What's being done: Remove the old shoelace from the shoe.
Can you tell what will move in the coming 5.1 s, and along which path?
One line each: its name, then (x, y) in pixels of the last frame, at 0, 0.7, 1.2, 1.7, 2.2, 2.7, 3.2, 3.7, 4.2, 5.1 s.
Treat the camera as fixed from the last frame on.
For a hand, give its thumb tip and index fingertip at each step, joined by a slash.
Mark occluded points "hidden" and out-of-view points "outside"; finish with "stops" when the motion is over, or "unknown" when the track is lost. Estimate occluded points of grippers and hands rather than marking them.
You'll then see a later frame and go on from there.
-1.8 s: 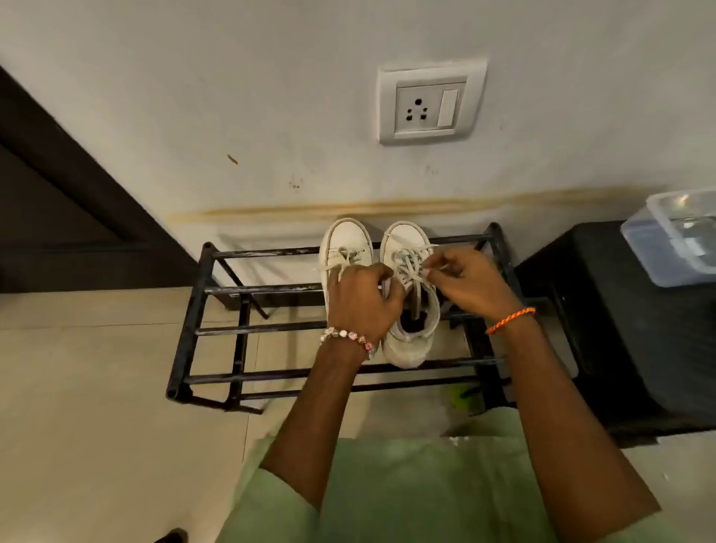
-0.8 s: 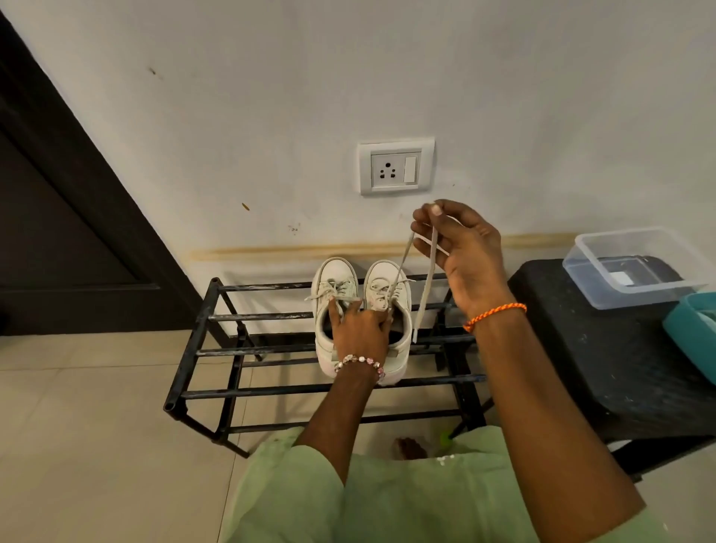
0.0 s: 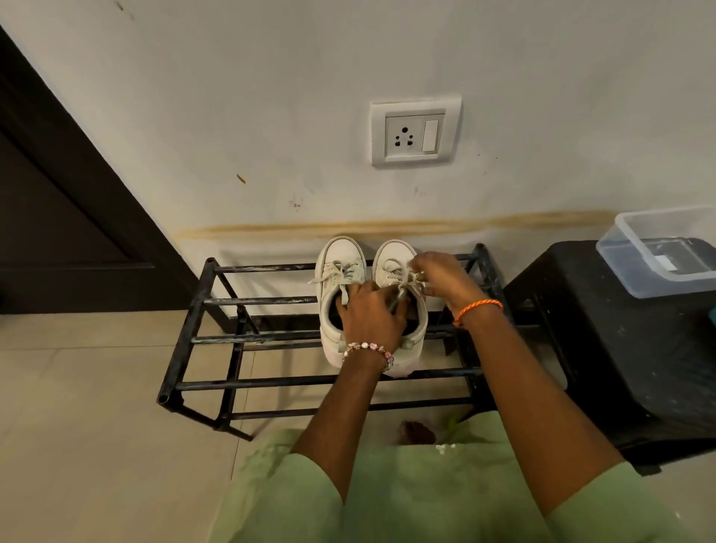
white sneaker: (399, 307) (403, 314) (403, 315) (410, 316) (407, 320) (411, 323) stops
white sneaker: (339, 300) (339, 300) (345, 302) (321, 310) (313, 323) stops
off-white shoelace: (403, 275) (443, 234) (405, 291) (420, 288) (412, 306) (383, 297) (399, 288) (406, 288) (405, 284) (411, 284)
left hand: (403, 294)/(397, 288) (399, 231)/(400, 248) (364, 297)/(329, 279) (307, 322)/(307, 294) (405, 292)/(386, 299) (355, 255)/(366, 260) (377, 282)/(372, 276) (413, 300)/(415, 286) (418, 289)/(410, 292) (418, 297)/(414, 293)
right hand: (408, 265)/(406, 272) (474, 129)/(467, 134) (419, 298)/(428, 291) (421, 305)/(429, 307) (417, 313)/(429, 320) (431, 318)/(434, 315) (416, 295)/(423, 291) (429, 291)/(427, 297) stops

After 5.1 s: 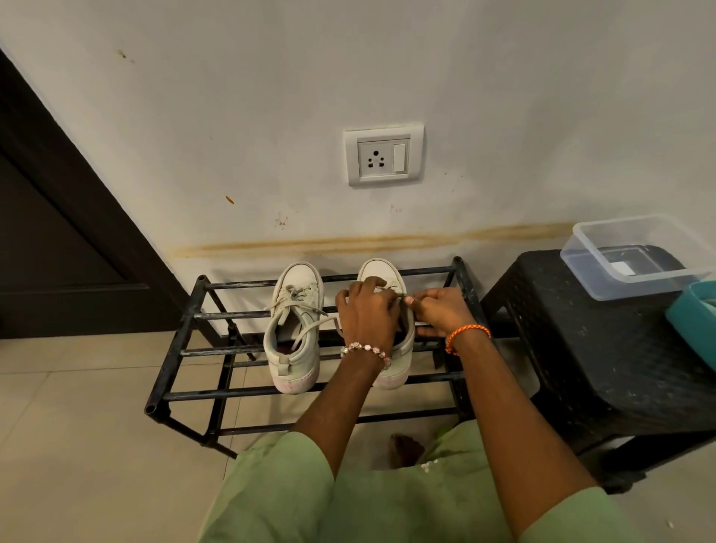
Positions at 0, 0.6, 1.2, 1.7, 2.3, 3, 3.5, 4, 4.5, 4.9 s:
left hand: (394, 304)/(390, 300) (384, 289)/(364, 265) (385, 284)/(384, 288) (393, 303)/(388, 292) (368, 268)/(370, 266) (383, 271)/(385, 274) (392, 304)/(389, 293) (361, 293)/(367, 288) (389, 314)/(373, 306) (370, 311)/(364, 309)
right hand: (404, 299)/(404, 300) (404, 300)/(404, 300) (405, 305)/(407, 306) (404, 305)/(407, 310) (404, 306)/(407, 311) (408, 309)/(411, 312) (408, 310)/(411, 311) (407, 309)/(410, 312) (396, 311)/(392, 287) (385, 300)/(386, 290)

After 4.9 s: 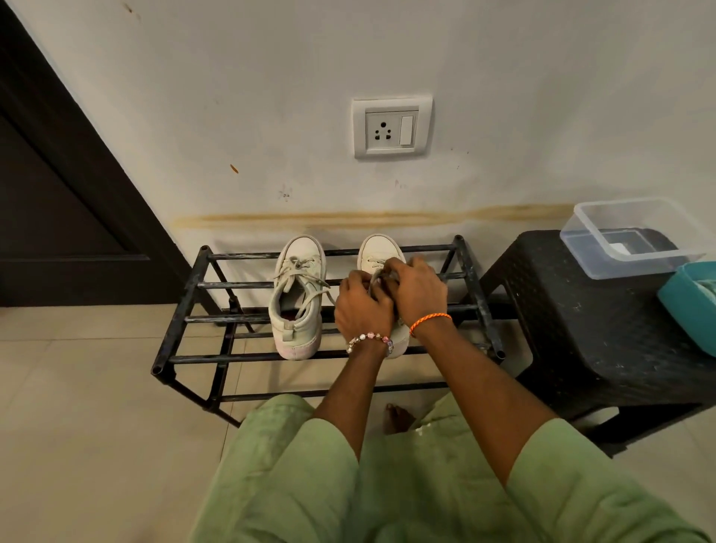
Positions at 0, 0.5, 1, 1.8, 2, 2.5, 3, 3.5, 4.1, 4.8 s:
off-white shoelace: (378, 266) (383, 267) (337, 266) (371, 273) (372, 272) (383, 264) (379, 271) (389, 262) (388, 276) (385, 266)
right hand: (388, 272)/(388, 263) (414, 268)/(411, 264) (387, 274)/(390, 269) (390, 256)/(383, 267) (391, 277)/(389, 270) (402, 236)/(408, 238) (388, 282)/(388, 275) (405, 244)/(405, 250) (399, 294)/(393, 293) (391, 268)/(403, 263)

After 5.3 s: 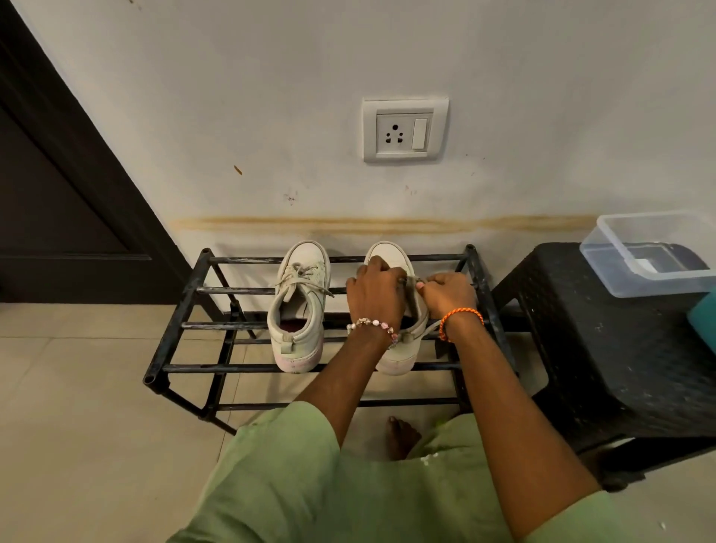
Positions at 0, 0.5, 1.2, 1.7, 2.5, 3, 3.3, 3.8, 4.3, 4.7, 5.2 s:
off-white shoelace: (408, 281) (408, 285) (395, 277) (397, 280) (393, 277) (397, 276) (392, 268) (400, 280) (394, 279) (401, 278) (403, 281)
left hand: (397, 277)/(399, 264) (399, 273)/(396, 271) (386, 265)/(396, 264) (395, 287)/(399, 279) (408, 280)/(404, 275) (407, 273)/(390, 277) (388, 244)/(390, 244) (401, 280)/(398, 275) (380, 272)/(387, 271) (393, 274)/(389, 267) (396, 284)/(401, 285)

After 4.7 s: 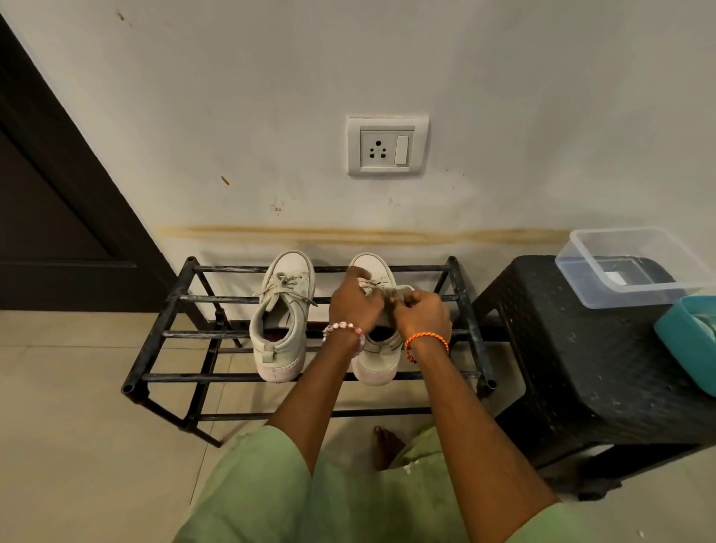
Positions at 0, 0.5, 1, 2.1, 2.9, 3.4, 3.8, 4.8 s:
off-white shoelace: (383, 288) (385, 291) (378, 291) (366, 290) (368, 287) stops
left hand: (374, 285)/(371, 278) (377, 294)/(383, 295) (373, 291)/(381, 290) (348, 286)/(365, 285) (358, 287)/(320, 263) (368, 304)/(349, 289) (364, 305)/(355, 299) (359, 310)/(356, 297)
right hand: (393, 295)/(398, 296) (399, 299)/(406, 304) (395, 297)/(404, 304) (392, 298)/(401, 304) (392, 299)/(401, 304) (381, 300)/(374, 286) (380, 284)/(381, 286) (375, 295)/(374, 289)

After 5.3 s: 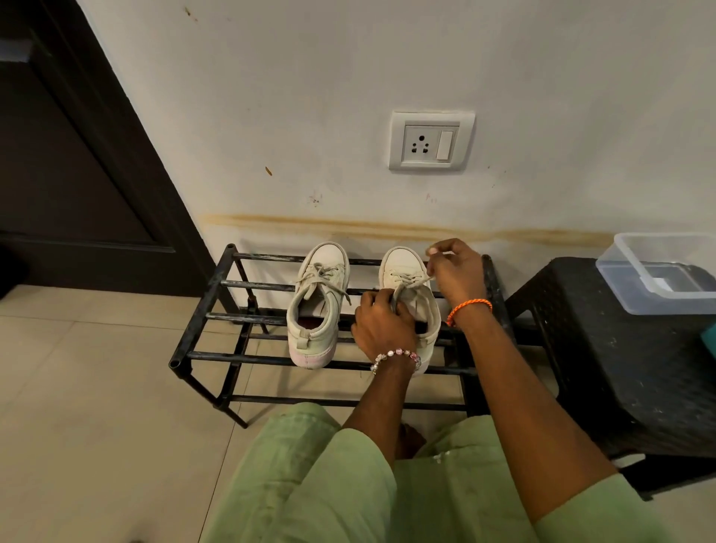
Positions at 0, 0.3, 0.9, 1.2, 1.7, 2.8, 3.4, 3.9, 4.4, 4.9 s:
left hand: (397, 301)/(391, 292) (396, 300)/(391, 293) (398, 300)/(389, 295) (399, 300)/(389, 296) (398, 302)/(389, 294) (399, 303)/(390, 302) (399, 299)/(391, 302) (398, 300)/(390, 302) (400, 303)/(389, 290) (413, 274)/(408, 273)
right hand: (432, 254)/(426, 254) (409, 286)/(409, 283) (432, 253)/(432, 250) (409, 286)/(407, 284) (433, 281)/(428, 280) (454, 276)/(432, 282) (422, 305)/(425, 317) (449, 263)/(449, 265) (421, 287)/(424, 286) (428, 285)/(431, 287)

